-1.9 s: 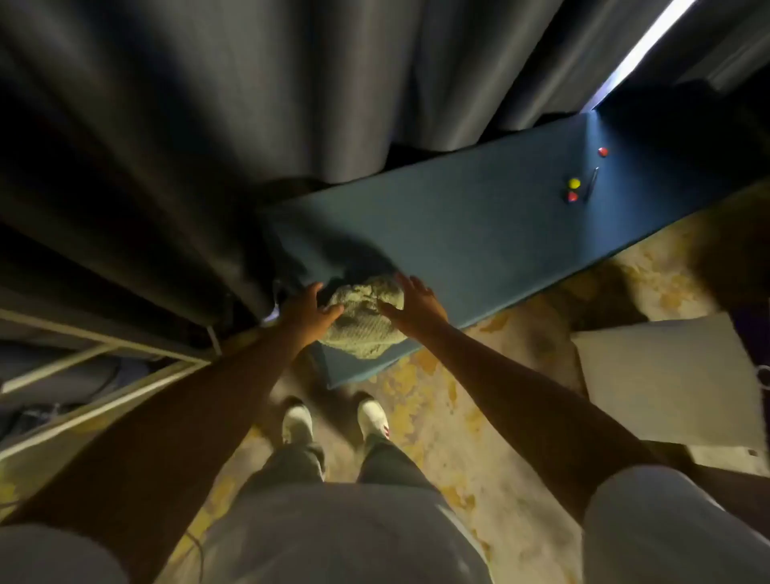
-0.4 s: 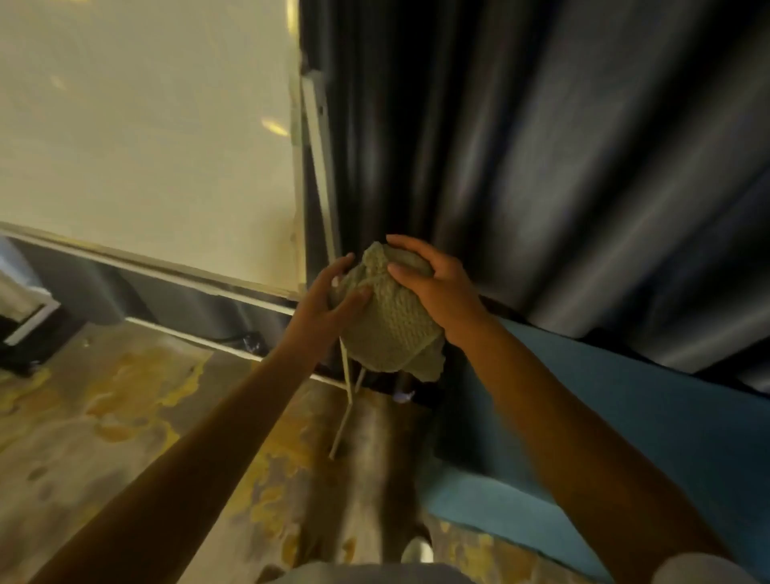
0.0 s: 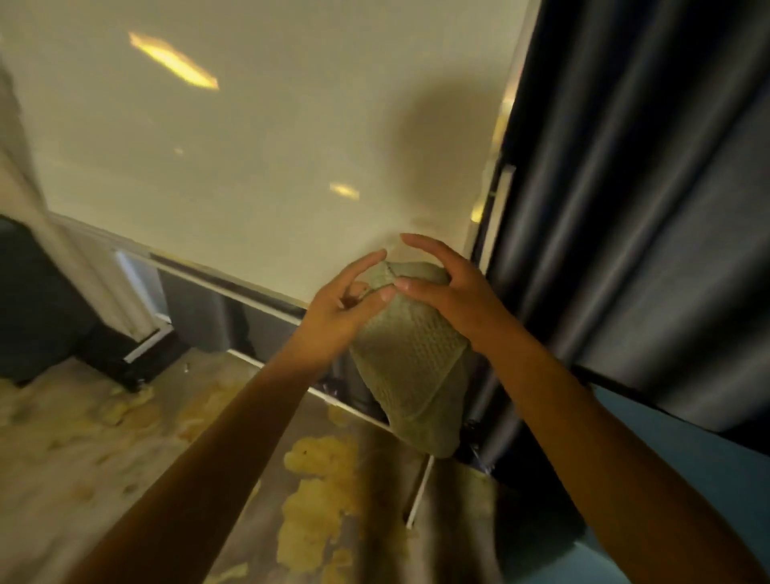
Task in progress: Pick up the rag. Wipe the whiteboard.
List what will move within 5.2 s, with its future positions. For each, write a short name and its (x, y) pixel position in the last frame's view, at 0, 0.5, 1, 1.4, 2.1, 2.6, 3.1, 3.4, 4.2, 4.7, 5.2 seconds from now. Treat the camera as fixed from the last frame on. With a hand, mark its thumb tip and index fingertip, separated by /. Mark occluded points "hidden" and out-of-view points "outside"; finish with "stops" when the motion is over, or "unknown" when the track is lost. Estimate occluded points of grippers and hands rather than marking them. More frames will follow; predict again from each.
light green rag: (411, 355) (205, 267) (90, 167) (18, 147) outside outside outside outside outside outside outside
left hand: (390, 288)/(386, 254) (197, 215)/(195, 208) (80, 117)/(80, 110) outside outside outside outside outside outside stops
right hand: (400, 279)/(402, 236) (201, 220)/(236, 177) (62, 171)/(98, 119) (12, 119)/(43, 97) outside outside outside outside outside outside outside

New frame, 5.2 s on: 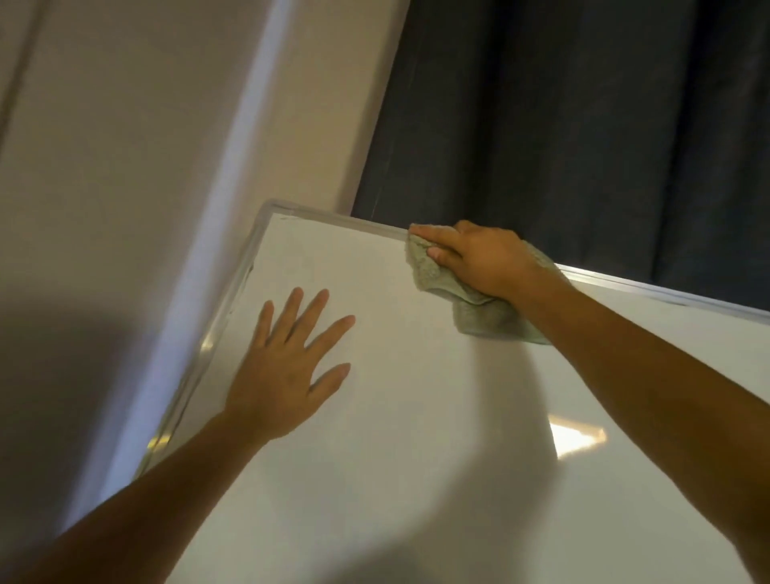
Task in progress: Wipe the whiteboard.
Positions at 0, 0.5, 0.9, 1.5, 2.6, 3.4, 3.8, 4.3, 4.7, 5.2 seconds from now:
light green rag: (475, 299) (460, 286) (492, 293) (700, 331) outside outside outside outside outside outside
left hand: (342, 364)/(343, 314) (534, 433)/(537, 379) (542, 434)/(537, 371) (538, 429)/(537, 365) outside outside outside outside outside outside
right hand: (430, 245)/(415, 222) (417, 236)/(403, 214) (450, 243)/(434, 223) (652, 273)/(629, 248) (769, 287)/(734, 259) outside outside outside outside outside

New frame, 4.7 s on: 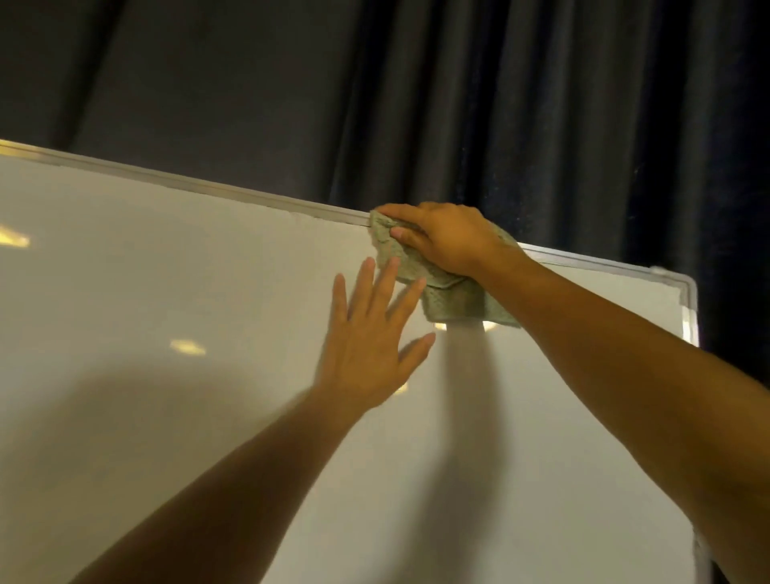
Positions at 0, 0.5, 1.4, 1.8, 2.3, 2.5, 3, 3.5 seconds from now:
light green rag: (440, 279) (541, 297) (637, 314) (685, 308) (667, 351) (662, 356) (665, 508) outside
left hand: (428, 332)/(413, 276) (416, 343)/(409, 285) (541, 379)/(541, 322) (545, 380)/(549, 326) (615, 378)/(610, 328) (618, 380)/(613, 328) (619, 393)/(606, 340) (649, 436)/(618, 377)
right hand: (395, 226)/(381, 205) (502, 246)/(490, 225) (596, 264)/(582, 244) (650, 274)/(629, 248) (676, 294)/(673, 267) (676, 296)/(680, 266) (668, 438)/(673, 403) (681, 572)/(673, 516)

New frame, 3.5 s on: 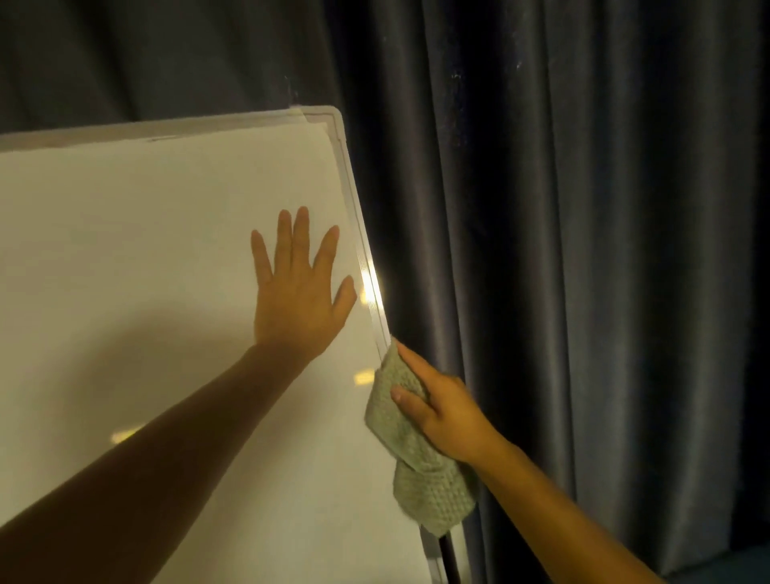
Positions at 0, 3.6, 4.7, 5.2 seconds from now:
light green rag: (416, 448) (430, 578) outside outside
left hand: (353, 273)/(326, 220) (377, 400)/(361, 355) (382, 413)/(374, 364) (385, 481)/(372, 421)
right hand: (396, 389)/(397, 340) (398, 574)/(423, 526) outside/(420, 564) (410, 575)/(412, 535)

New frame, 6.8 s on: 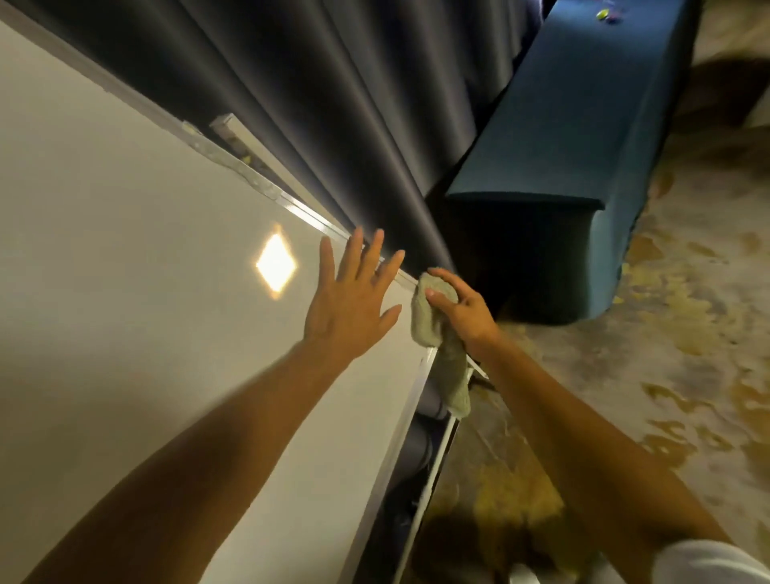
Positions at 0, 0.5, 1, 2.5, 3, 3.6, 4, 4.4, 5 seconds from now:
light green rag: (438, 337) (404, 428) (395, 477) outside outside outside outside outside outside
left hand: (407, 305)/(395, 244) (361, 380)/(364, 312) (360, 430)/(355, 359) outside outside outside outside outside outside
right hand: (428, 289)/(429, 273) (420, 392)/(432, 372) (413, 442)/(425, 416) outside outside outside outside outside outside

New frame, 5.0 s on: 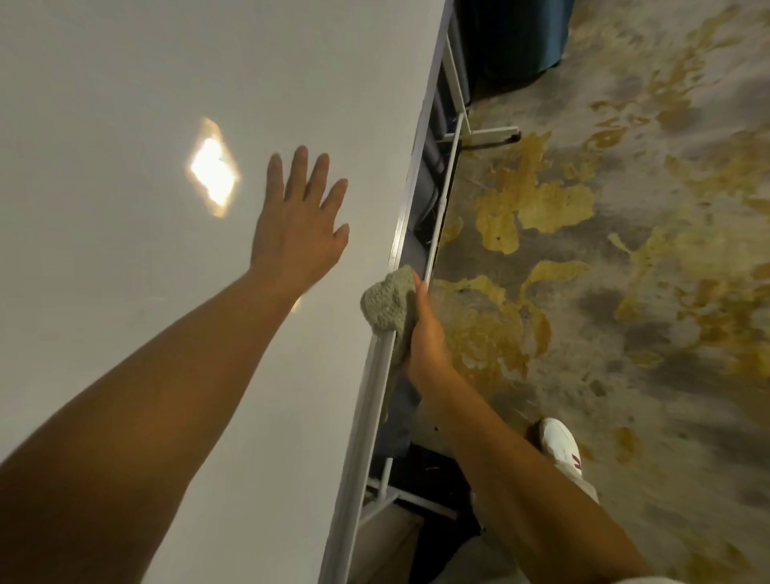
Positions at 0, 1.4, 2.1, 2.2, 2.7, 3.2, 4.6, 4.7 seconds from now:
light green rag: (390, 311) (383, 420) (370, 469) (368, 484) (364, 509) outside (358, 525) (346, 520)
left hand: (354, 222)/(340, 167) (345, 308)/(329, 245) (331, 385)/(311, 319) (331, 393)/(312, 327) (315, 424)/(309, 353) (294, 454)/(284, 388) outside/(305, 582) outside/(303, 580)
right hand: (416, 280)/(393, 284) (356, 430)/(388, 395) (345, 482)/(377, 440) (343, 494)/(368, 457) (343, 520)/(367, 485) outside/(335, 560) (292, 526)/(261, 508) (291, 525)/(260, 514)

